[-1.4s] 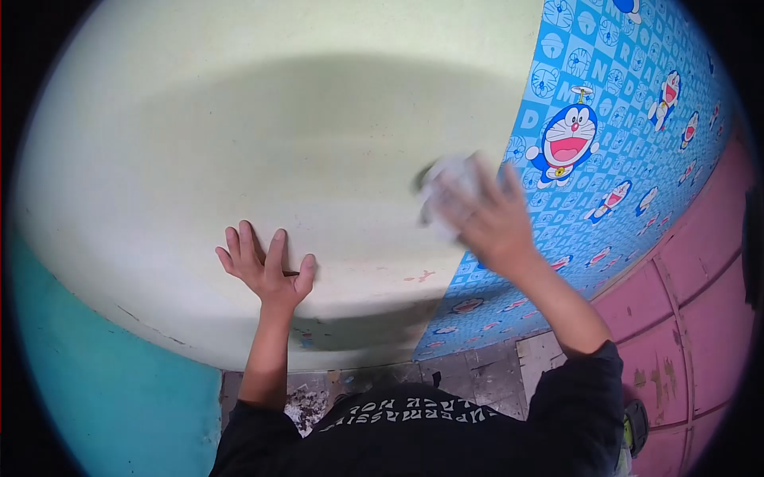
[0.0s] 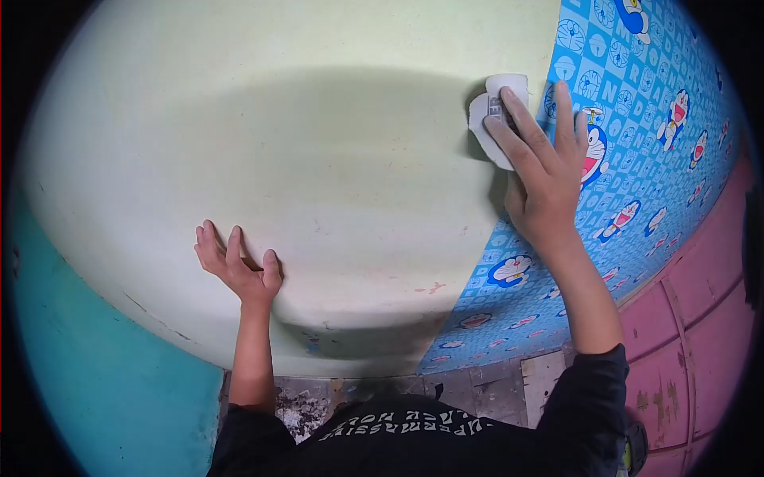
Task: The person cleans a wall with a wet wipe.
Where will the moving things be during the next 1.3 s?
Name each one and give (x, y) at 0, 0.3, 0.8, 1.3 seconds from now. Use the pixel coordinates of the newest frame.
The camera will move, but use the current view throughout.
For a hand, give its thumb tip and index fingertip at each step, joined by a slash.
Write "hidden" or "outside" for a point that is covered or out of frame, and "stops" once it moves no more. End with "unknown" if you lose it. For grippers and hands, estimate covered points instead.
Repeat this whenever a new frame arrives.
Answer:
folded white wet wipe: (498, 119) (463, 162) (526, 142) (487, 175)
right hand: (495, 169)/(475, 132) (480, 187)/(456, 163) (528, 172)/(510, 144) (500, 199)/(472, 177)

